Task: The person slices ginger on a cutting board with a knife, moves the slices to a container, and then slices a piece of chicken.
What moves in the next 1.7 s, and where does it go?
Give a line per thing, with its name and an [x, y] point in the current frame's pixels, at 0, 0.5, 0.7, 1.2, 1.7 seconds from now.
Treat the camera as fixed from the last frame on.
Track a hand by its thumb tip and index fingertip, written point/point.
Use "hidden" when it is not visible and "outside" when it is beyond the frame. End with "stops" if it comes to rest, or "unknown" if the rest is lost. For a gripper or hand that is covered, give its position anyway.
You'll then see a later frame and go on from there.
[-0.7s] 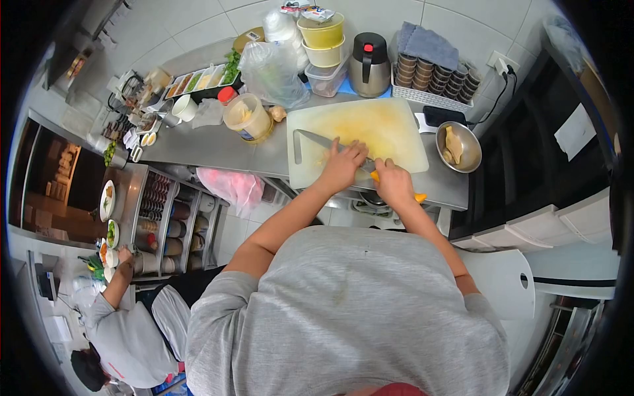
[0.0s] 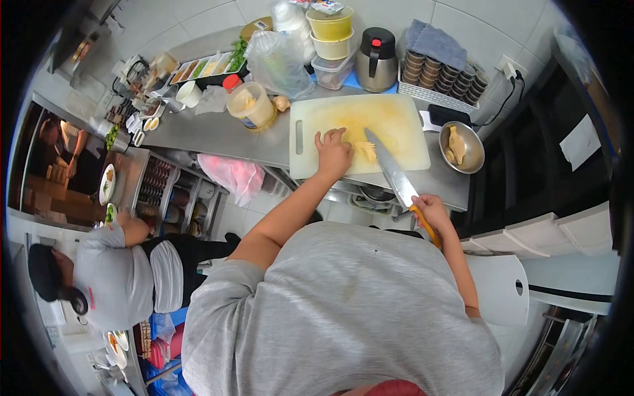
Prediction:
large knife with orange handle: [401, 186] [385, 182] [384, 171] [326, 119] [282, 99]
bunch of thin ginger slices: [367, 151] [354, 149] [353, 138] [287, 100] hidden
left hand: [351, 153]/[348, 151] [340, 147]/[341, 141] [325, 144]/[324, 136] [293, 132]/[288, 128] [265, 98]/[251, 82]
right hand: [413, 197]/[414, 209] [397, 188]/[400, 201] [398, 176]/[400, 189] [341, 120]/[350, 132] [284, 94]/[296, 102]

